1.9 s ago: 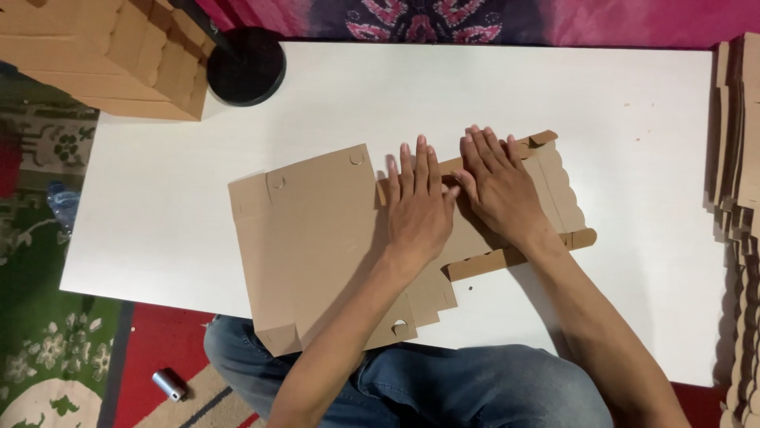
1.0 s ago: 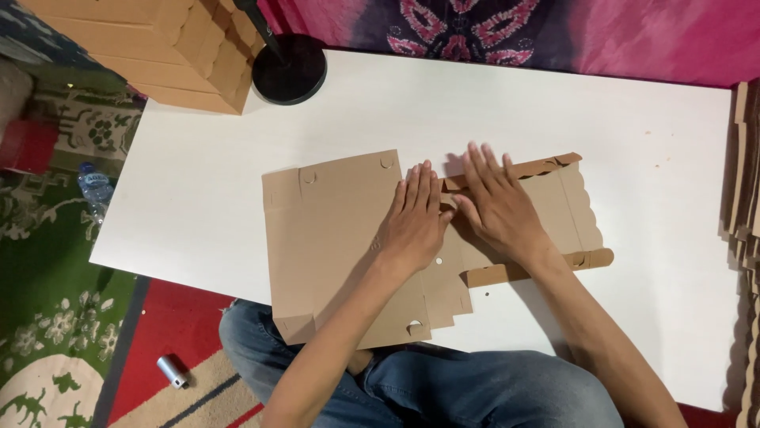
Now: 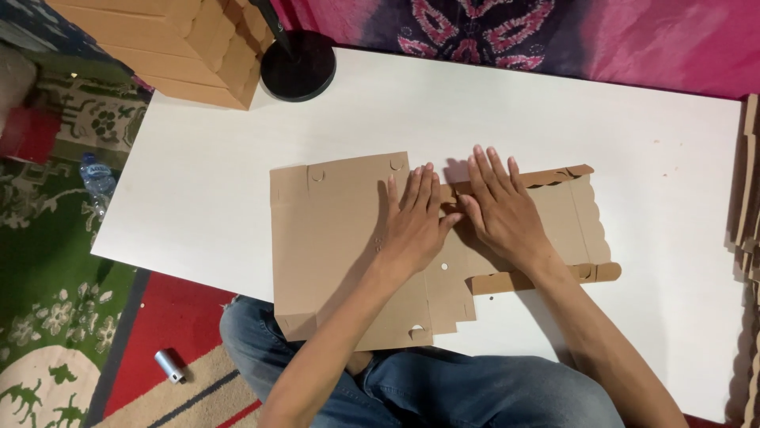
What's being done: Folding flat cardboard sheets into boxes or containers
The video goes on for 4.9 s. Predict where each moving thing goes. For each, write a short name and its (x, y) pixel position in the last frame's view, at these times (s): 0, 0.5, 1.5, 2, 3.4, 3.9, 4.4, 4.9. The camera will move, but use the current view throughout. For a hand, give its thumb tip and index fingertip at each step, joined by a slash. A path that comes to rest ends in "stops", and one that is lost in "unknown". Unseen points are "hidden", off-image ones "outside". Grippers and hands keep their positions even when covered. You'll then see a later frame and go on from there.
flat brown cardboard box blank: (417, 247) (412, 233) (434, 241) (428, 228) (435, 223) (435, 223) (435, 224) (428, 224)
left hand: (458, 213)/(435, 180) (455, 200)/(434, 167) (428, 207)/(430, 178) (421, 197)/(416, 165) (391, 152)/(393, 123) (404, 154)/(402, 124) (478, 219)/(491, 175) (484, 211)/(488, 182)
right hand: (462, 199)/(468, 158) (489, 184)/(492, 147) (493, 210)/(500, 193) (472, 216)/(493, 181) (519, 213)/(513, 177) (522, 205)/(520, 174) (526, 199)/(529, 167) (541, 212)/(545, 175)

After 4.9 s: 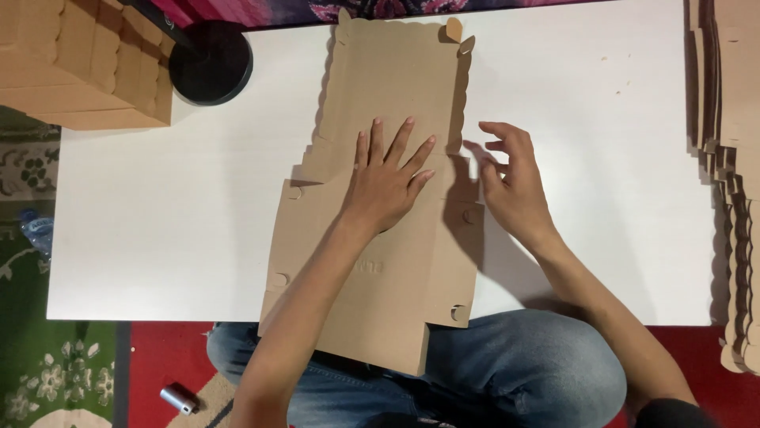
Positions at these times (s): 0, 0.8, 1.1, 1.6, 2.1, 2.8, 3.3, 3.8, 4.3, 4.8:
left hand: (431, 172)/(432, 141) (374, 164)/(363, 123) (289, 183)/(304, 138) (343, 176)/(352, 146) (416, 172)/(420, 129) (407, 161)/(423, 121) (402, 157)/(422, 117) (408, 154)/(396, 115) (401, 155)/(395, 116) (401, 158)/(400, 122)
right hand: (485, 160)/(480, 120) (443, 173)/(446, 148) (449, 161)/(441, 145) (436, 156)/(442, 131) (430, 175)/(416, 151) (417, 167)/(414, 146) (427, 179)/(416, 158) (427, 171)/(414, 149) (416, 155)/(403, 131) (420, 156)/(429, 124)

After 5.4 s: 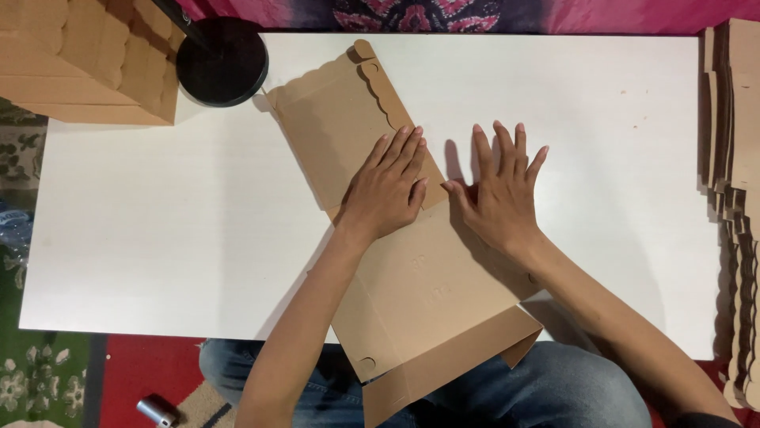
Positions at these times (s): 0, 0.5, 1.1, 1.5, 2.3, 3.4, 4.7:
flat brown cardboard box blank: (401, 232) (402, 234) (405, 238) (407, 236) (413, 238) (450, 223) (457, 223)
left hand: (426, 182)/(425, 145) (431, 183)/(424, 143) (429, 181)/(420, 141) (427, 182)/(418, 143) (426, 180)/(408, 144) (415, 162)/(375, 149) (414, 172)/(375, 135)
right hand: (448, 183)/(476, 128) (433, 170)/(450, 118) (442, 182)/(450, 130) (430, 162)/(434, 117) (425, 155)/(431, 105) (479, 267)/(465, 202) (403, 153)/(428, 84)

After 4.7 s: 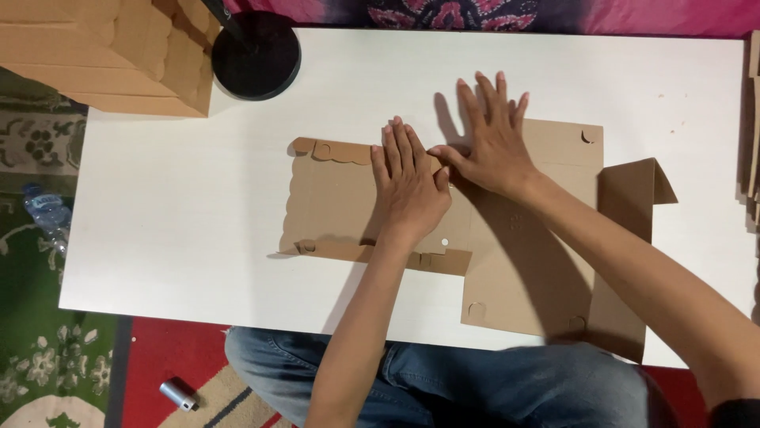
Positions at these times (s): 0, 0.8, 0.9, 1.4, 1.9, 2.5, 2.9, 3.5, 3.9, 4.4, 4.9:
left hand: (443, 170)/(404, 131) (445, 179)/(397, 129) (450, 181)/(395, 130) (451, 184)/(401, 129) (449, 186)/(395, 130) (447, 186)/(393, 131) (448, 187)/(396, 132) (447, 189)/(395, 133) (449, 186)/(392, 132) (451, 185)/(397, 132) (463, 182)/(402, 138)
right hand: (432, 150)/(461, 80) (386, 114)/(385, 73) (388, 114)/(395, 76) (400, 128)/(397, 90) (428, 120)/(414, 98) (433, 121)/(419, 99) (402, 126)/(397, 96) (391, 130)/(384, 101) (414, 135)/(404, 102) (435, 122)/(424, 97) (444, 145)/(440, 96)

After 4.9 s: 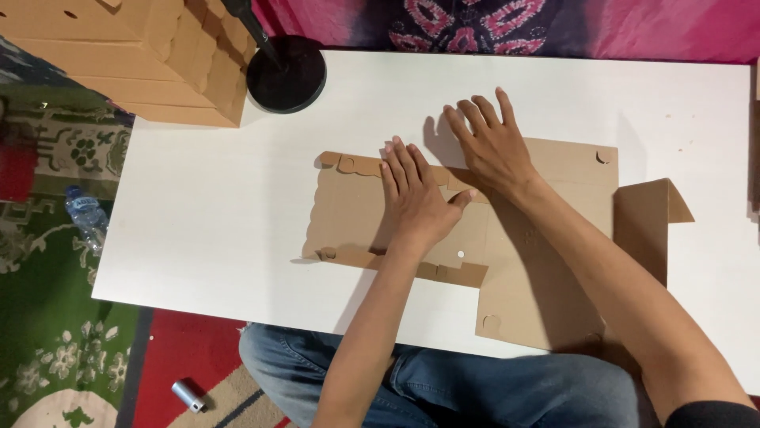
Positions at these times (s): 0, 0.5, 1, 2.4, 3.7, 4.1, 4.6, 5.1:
flat brown cardboard box blank: (499, 232) (510, 237) (519, 240) (516, 230) stops
left hand: (472, 191)/(414, 147) (487, 193)/(432, 150) (498, 196)/(443, 155) (486, 194)/(438, 162) (482, 196)/(431, 157) (479, 199)/(430, 159) (486, 198)/(427, 157) (488, 199)/(427, 155)
right hand: (453, 156)/(451, 108) (442, 152)/(438, 107) (450, 142)/(445, 105) (437, 144)/(431, 110) (452, 168)/(439, 116) (463, 141)/(451, 117) (462, 144)/(452, 122) (446, 163)/(441, 121)

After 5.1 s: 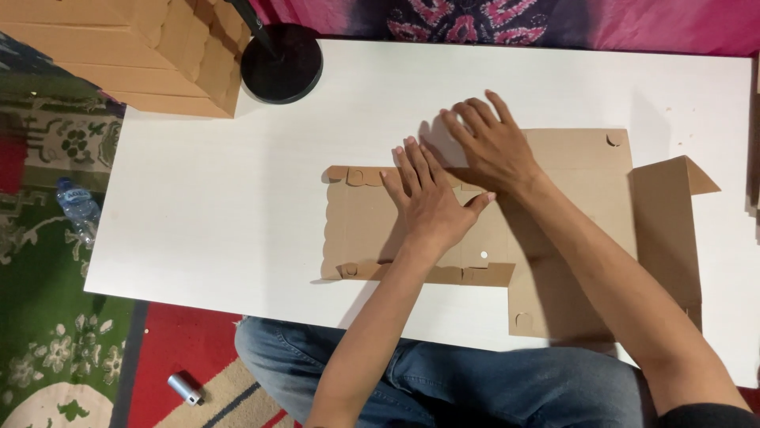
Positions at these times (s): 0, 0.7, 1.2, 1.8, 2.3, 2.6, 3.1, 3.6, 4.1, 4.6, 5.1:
right hand: (446, 157)/(442, 113) (461, 144)/(456, 107) (472, 128)/(459, 107) (492, 188)/(482, 169) (480, 186)/(470, 173) (468, 185)/(459, 170) (483, 182)/(479, 173) (505, 177)/(504, 175) (495, 178)/(498, 176) (481, 177)/(484, 171) (433, 130)/(439, 115)

